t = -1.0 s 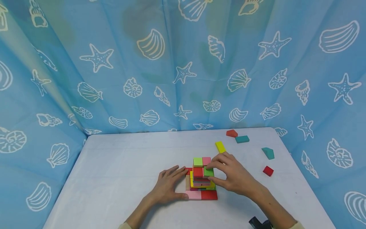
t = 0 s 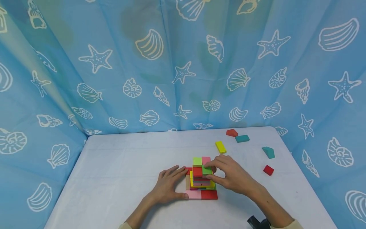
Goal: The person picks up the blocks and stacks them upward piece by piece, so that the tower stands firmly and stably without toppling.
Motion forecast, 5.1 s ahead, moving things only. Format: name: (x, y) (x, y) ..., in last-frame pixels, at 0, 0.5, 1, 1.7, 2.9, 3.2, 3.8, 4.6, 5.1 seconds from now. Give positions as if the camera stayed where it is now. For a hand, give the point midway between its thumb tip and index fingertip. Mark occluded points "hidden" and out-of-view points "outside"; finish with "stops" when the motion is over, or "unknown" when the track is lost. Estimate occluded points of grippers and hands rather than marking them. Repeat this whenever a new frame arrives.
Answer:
red cube block: (268, 170) (268, 170) (268, 170) (224, 154) (196, 172) stops
right hand: (208, 172) (248, 164) (263, 169) (223, 155) (194, 173) (194, 169) (194, 172) (195, 171) (195, 167)

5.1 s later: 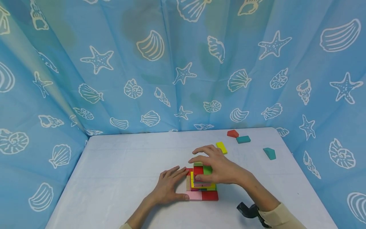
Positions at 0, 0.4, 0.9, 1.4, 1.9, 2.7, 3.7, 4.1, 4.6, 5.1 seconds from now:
yellow rectangular block: (221, 147) (221, 147) (221, 147) (212, 143) (202, 157) (202, 161) stops
teal rectangular block: (243, 139) (243, 139) (243, 139) (243, 139) (243, 139) (243, 139) (242, 139) (243, 140) (233, 137) (208, 157)
right hand: (195, 168) (218, 142) (223, 148) (216, 145) (208, 158) (208, 160) (242, 136) (242, 138) (232, 137) (209, 157)

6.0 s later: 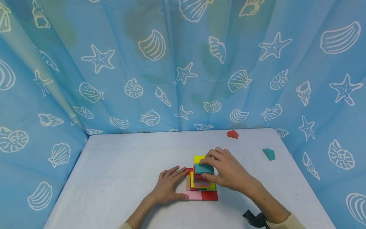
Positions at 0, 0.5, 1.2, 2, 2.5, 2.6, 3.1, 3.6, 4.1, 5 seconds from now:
orange roof-shaped block: (233, 134) (233, 134) (232, 134) (220, 136) (204, 153) (203, 156) stops
right hand: (204, 170) (215, 147) (234, 133) (222, 135) (206, 152) (206, 154) (204, 156) (204, 156) (205, 155) (266, 149)

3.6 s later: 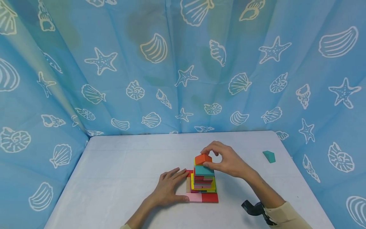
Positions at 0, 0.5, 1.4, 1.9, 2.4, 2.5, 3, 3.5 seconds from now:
teal roof-shaped block: (269, 156) (269, 156) (270, 155) (264, 151) (225, 142) (217, 146) (205, 169) (205, 169)
right hand: (204, 158) (205, 156) (266, 151) (263, 149) (228, 142) (222, 146) (209, 168) (208, 168)

